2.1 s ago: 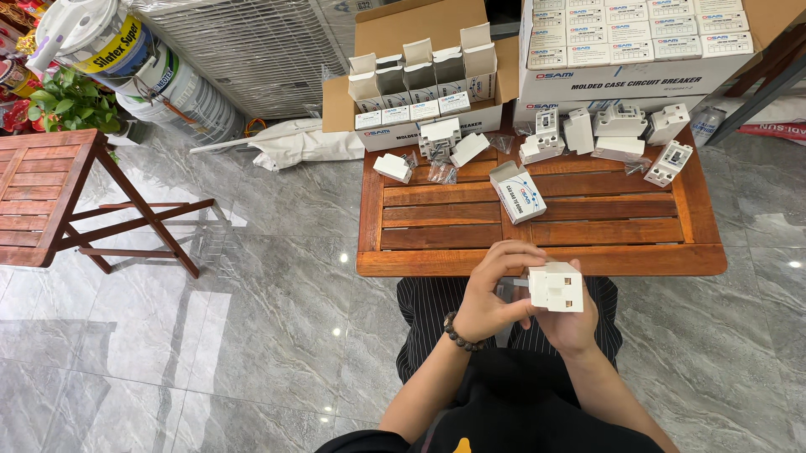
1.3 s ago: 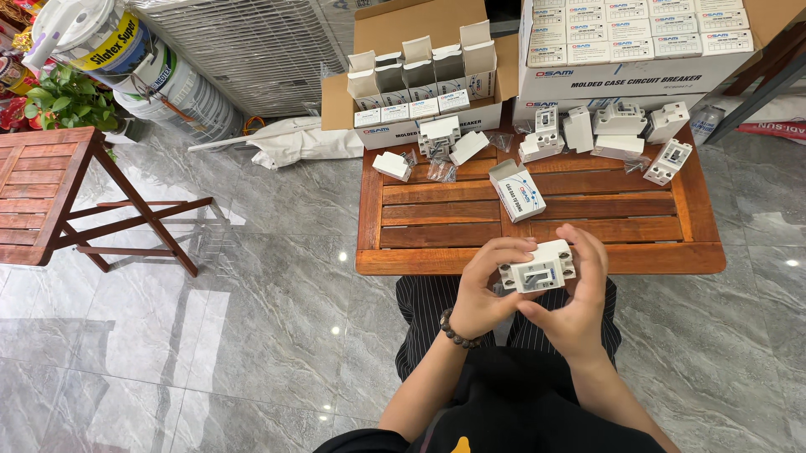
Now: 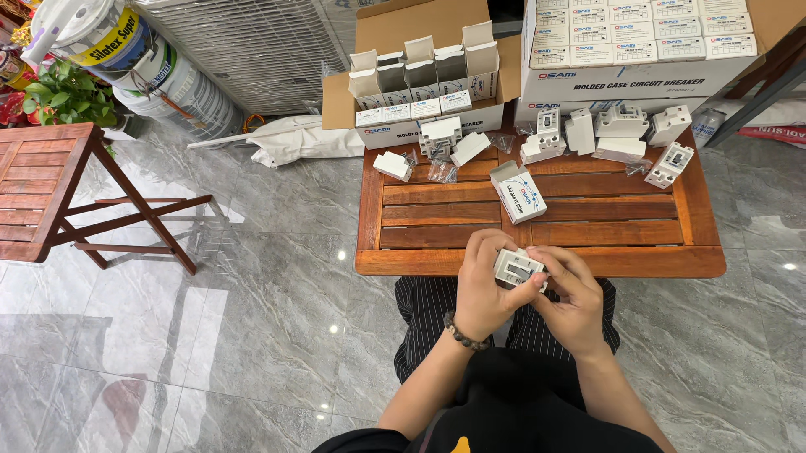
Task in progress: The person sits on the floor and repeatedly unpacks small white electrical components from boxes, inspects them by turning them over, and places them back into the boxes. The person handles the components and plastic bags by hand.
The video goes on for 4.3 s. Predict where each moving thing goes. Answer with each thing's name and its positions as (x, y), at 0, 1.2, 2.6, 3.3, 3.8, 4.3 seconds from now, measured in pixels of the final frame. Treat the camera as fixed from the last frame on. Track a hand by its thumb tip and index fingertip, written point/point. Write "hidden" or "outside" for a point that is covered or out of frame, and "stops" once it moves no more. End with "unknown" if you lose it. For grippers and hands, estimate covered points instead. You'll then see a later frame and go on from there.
white circuit breaker: (520, 271) (502, 262) (532, 233) (515, 221) (521, 225) (518, 228)
small white cardboard box: (520, 195) (510, 196) (533, 236) (525, 232) stops
left hand: (542, 274)/(511, 252) (499, 277)/(488, 248) (532, 248)/(531, 218) (514, 231)/(508, 211) (518, 235)/(523, 220) (513, 238)/(519, 225)
right hand: (520, 284)/(533, 252) (524, 208)/(513, 181) (532, 243)/(531, 224) (537, 234)/(535, 214) (530, 244)/(534, 214) (534, 235)/(532, 218)

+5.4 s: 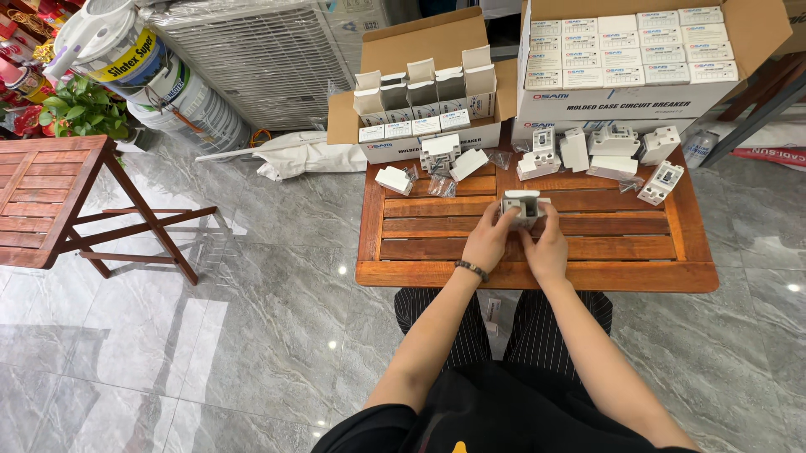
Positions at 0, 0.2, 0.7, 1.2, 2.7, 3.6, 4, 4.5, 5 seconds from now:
small clear bag of screws: (442, 186) (442, 186) (444, 185) (473, 230) (502, 259) (498, 263) (507, 259) (509, 262) (513, 263)
left hand: (504, 223)/(518, 206) (504, 215)/(519, 198) (469, 208)/(463, 192) (465, 232)/(463, 226) (491, 267)/(489, 247) (489, 261)/(488, 255) (515, 283)/(515, 258) (504, 270)/(499, 260) (503, 263)/(512, 260)
right hand: (521, 227)/(541, 202) (520, 220)/(541, 195) (526, 223)/(558, 186) (528, 248)/(544, 230) (512, 261)/(497, 255) (505, 266)/(507, 256) (521, 263)/(517, 251) (517, 261)/(515, 250) (516, 267)/(520, 258)

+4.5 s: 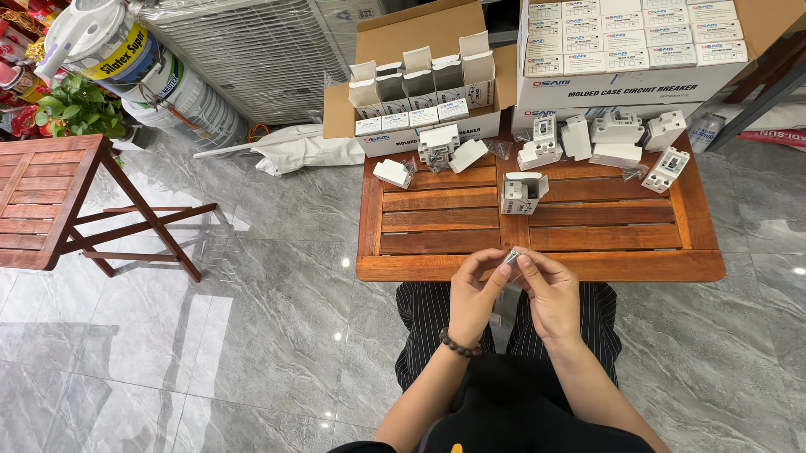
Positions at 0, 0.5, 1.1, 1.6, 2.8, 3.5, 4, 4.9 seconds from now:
small clear bag of screws: (513, 258) (514, 258) (534, 193) hidden hidden hidden hidden hidden
left hand: (507, 265)/(502, 255) (506, 257)/(515, 254) (526, 196)/(525, 193) (530, 212)/(532, 197) (505, 183)/(505, 170) (512, 194)/(517, 179) (514, 175)/(517, 176) (509, 198)/(516, 184)
right hand: (520, 256)/(518, 244) (519, 262)/(523, 252) (542, 196)/(550, 178) (540, 199)/(540, 190) (531, 176)/(532, 174) (541, 190)/(529, 170) (526, 191)/(532, 173) (525, 196)/(523, 184)

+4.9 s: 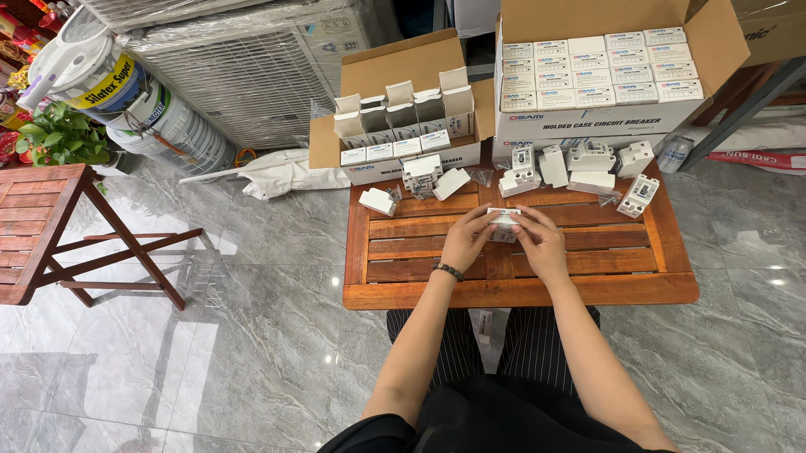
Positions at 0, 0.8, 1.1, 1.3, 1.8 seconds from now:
right hand: (511, 224)/(508, 212) (514, 229)/(509, 222) (510, 232)/(508, 224) (511, 228)/(508, 222) (505, 238)/(507, 229)

